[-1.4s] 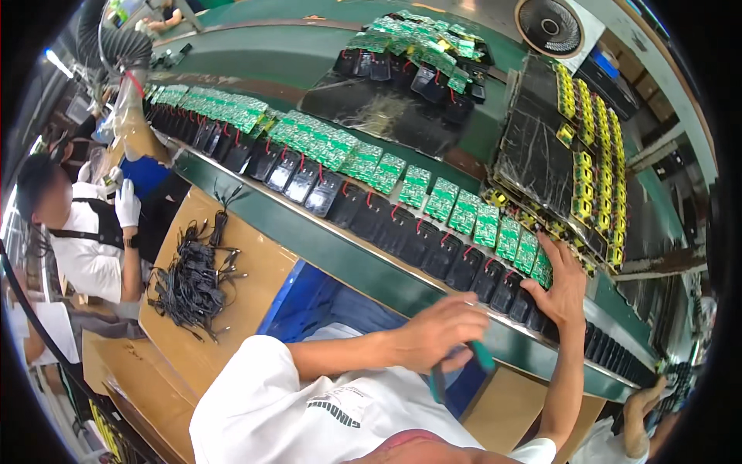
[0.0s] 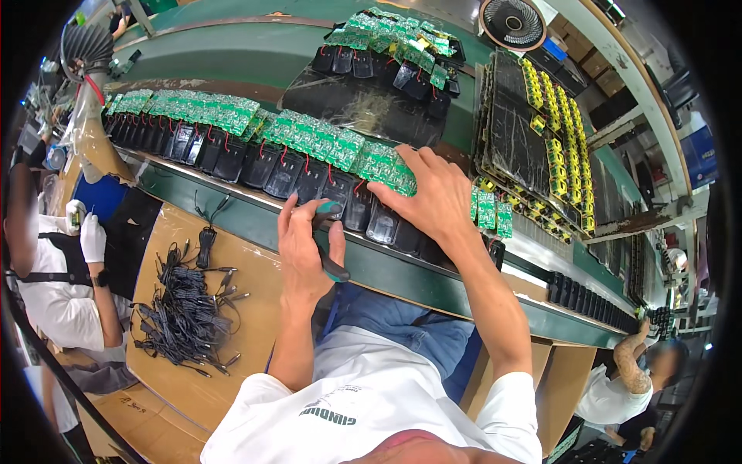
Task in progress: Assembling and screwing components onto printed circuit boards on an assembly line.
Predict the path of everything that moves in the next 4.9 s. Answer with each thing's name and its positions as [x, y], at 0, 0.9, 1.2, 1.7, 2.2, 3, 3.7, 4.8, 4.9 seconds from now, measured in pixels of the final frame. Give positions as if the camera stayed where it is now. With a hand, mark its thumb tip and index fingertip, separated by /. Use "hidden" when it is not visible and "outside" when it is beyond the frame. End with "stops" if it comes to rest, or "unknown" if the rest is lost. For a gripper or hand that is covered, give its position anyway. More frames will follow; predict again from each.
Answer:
green-handled cutting pliers: [327, 240] [359, 262] [411, 283] [420, 281] [579, 346] hidden hidden [571, 347] [567, 361]
row of green circuit boards wired to black casings: [377, 191] [384, 187] [414, 198] stops
row of black plastic casings: [591, 304] [591, 304] [591, 304] [591, 304] [591, 304] [555, 301] [523, 291] [533, 271] [533, 271]
circuit board with yellow transformer: [559, 189] [559, 189] [559, 189] [559, 189] [559, 189] [559, 189] [559, 189] [565, 175] [560, 178]
left hand: [336, 225]/[326, 205] [367, 245]/[368, 226] [415, 269]/[425, 250] [439, 270]/[441, 247] [522, 293]/[542, 270] [485, 259]/[516, 236] [464, 249]/[493, 221] [559, 194]/[567, 184] [554, 194]/[562, 184]
right hand: [381, 183]/[405, 152] [384, 175]/[410, 141] [434, 186]/[451, 158] [465, 314]/[497, 256] [586, 335]/[595, 327] [614, 335]/[619, 332] [594, 310]/[602, 305] [591, 341]/[590, 326] [581, 350]/[584, 335]

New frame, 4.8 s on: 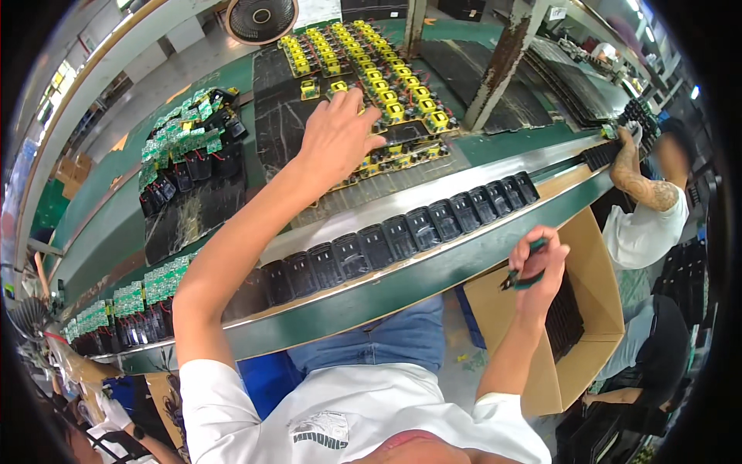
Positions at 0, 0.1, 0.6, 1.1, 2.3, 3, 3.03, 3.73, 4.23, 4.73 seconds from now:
green-handled cutting pliers: [524, 269] [529, 288] [436, 241] [406, 272] [331, 265] [299, 305] [295, 305] [291, 309] [321, 328] [356, 347]
circuit board with yellow transformer: [361, 111] [366, 116] [363, 228] [323, 290] [264, 277] [229, 305] [231, 303] hidden hidden hidden
left hand: [372, 134]/[371, 116] [374, 136]/[373, 119] [378, 235]/[371, 166] [331, 298]/[340, 227] [242, 240]/[246, 236] [238, 298]/[239, 292] [240, 296]/[241, 290] [266, 290]/[268, 276] [246, 280]/[247, 261] [254, 223]/[255, 215]
right hand: [546, 245]/[534, 227] [539, 265]/[534, 243] [399, 252]/[398, 223] [352, 276]/[349, 256] [295, 255]/[295, 249] [336, 280]/[324, 299] [328, 281]/[317, 299] [300, 301]/[298, 309] [262, 288]/[266, 301] [343, 336]/[336, 346]

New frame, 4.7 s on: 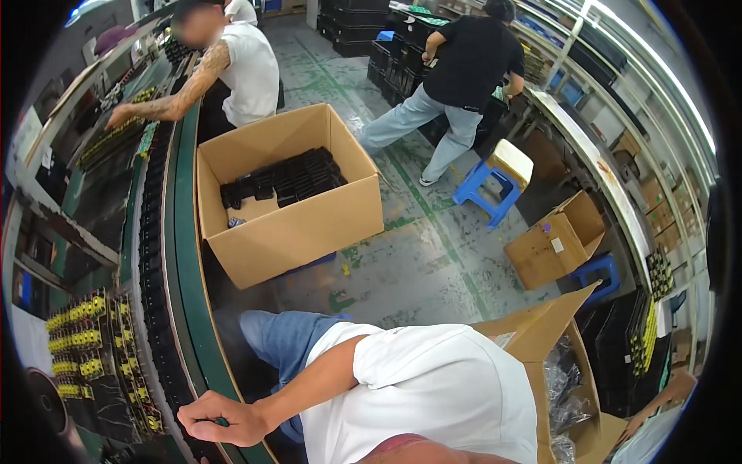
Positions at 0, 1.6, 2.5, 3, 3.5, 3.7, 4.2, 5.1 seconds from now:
green-handled cutting pliers: [211, 422] [208, 385] [208, 397] [208, 387] [217, 373] [219, 386] [210, 383] [187, 412]
left hand: [200, 462]/[194, 459] outside outside/[205, 461] outside/[198, 452] [184, 441]/[175, 428] [191, 449]/[182, 437] [200, 454]/[190, 443] outside/[214, 463]
right hand: [195, 430]/[212, 435] [189, 389]/[206, 399] [189, 403]/[206, 411] [188, 393]/[205, 401] [194, 378]/[211, 387] [200, 393]/[216, 401] [192, 389]/[210, 397] [173, 399]/[186, 413]

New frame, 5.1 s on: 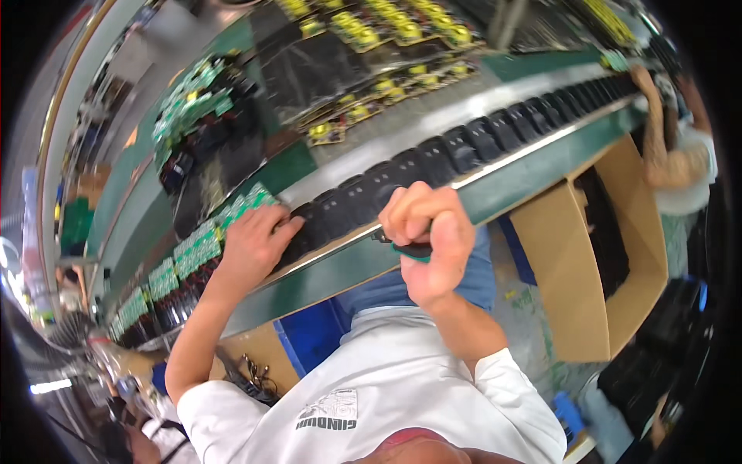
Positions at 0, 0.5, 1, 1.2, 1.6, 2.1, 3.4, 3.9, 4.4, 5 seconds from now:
green-handled cutting pliers: [406, 244] [316, 219] [306, 220] [308, 209] [319, 229] [328, 255] [312, 224] [324, 232] [383, 255] [491, 171]
circuit board with yellow transformer: hidden [290, 224] [289, 226] [290, 226] [286, 223] [282, 220] hidden [295, 177] [287, 180] [287, 180]
circuit board with yellow transformer: [365, 39] [365, 39] [365, 39] [365, 39] [365, 39] [365, 39] [365, 39] [365, 39] [365, 39] [365, 61]
left hand: [290, 233]/[297, 221] [298, 233]/[300, 224] [301, 235]/[300, 226] [301, 234]/[300, 226] [300, 234]/[297, 228] [304, 226]/[298, 229] [314, 220]/[309, 218] [308, 190]/[303, 171] [349, 32]/[342, 18] [366, 78]/[357, 52]
right hand: [419, 218]/[400, 237] [313, 192]/[311, 210] [311, 190]/[308, 205] [313, 179]/[309, 194] [323, 220]/[318, 221] [348, 258]/[339, 250] [321, 201]/[321, 204] [309, 235]/[306, 239] [370, 261]/[353, 255] [450, 175]/[476, 111]

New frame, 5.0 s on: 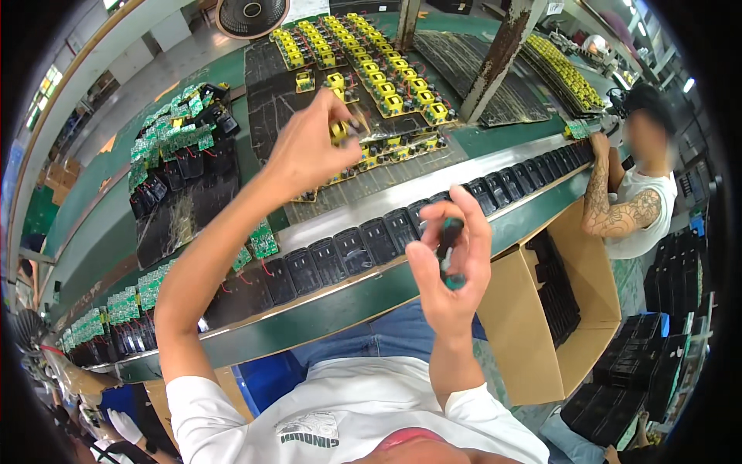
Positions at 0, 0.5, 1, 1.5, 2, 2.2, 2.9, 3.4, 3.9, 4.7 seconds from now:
green-handled cutting pliers: [449, 251] [409, 241] [331, 256] [334, 298] [329, 297] [325, 291] [307, 260] [330, 290] [323, 280] [311, 265]
circuit board with yellow transformer: [345, 131] [325, 275] [246, 282] [265, 274] [270, 275] [271, 275] hidden hidden [270, 258] hidden
left hand: [344, 148]/[340, 121] [338, 291]/[356, 251] [277, 280]/[276, 271] [279, 281]/[286, 265] [283, 280]/[289, 263] [284, 279]/[289, 265] [284, 278]/[284, 271] [287, 276]/[285, 269] [293, 267]/[288, 271] [293, 268]/[290, 266]
right hand: [412, 252]/[441, 198] [356, 261]/[360, 250] [369, 227]/[329, 227] [361, 290]/[336, 285] [359, 291]/[335, 287] [348, 279]/[328, 275] [314, 234]/[304, 236] [349, 278]/[331, 273] unknown

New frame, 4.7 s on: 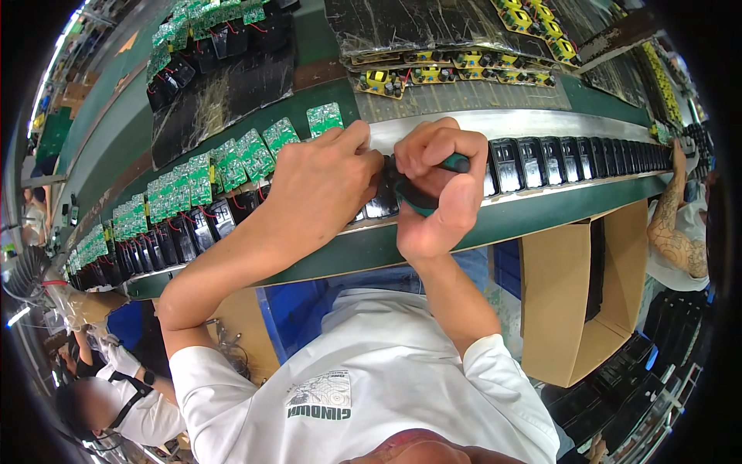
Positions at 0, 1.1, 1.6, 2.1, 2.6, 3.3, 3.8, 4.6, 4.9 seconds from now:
green-handled cutting pliers: [422, 184] [482, 241] [583, 220] [565, 199] [548, 194] hidden hidden [438, 201] hidden
circuit board with yellow transformer: outside outside [471, 29] [508, 150] [457, 205] [332, 185] hidden hidden hidden
left hand: [364, 175]/[361, 172] [452, 20]/[443, 3] [469, 41]/[474, 16] [490, 178]/[553, 93] [480, 213]/[498, 200] [343, 184]/[349, 179] [323, 166]/[334, 152] [369, 153]/[377, 146] [356, 139]/[363, 130]
right hand: [459, 174]/[435, 167] [478, 247]/[464, 229] [545, 199]/[596, 153] [501, 192]/[527, 153] [521, 205]/[509, 196] [515, 148]/[496, 150] [430, 161]/[412, 180] [444, 178]/[418, 187] [442, 183]/[420, 192]

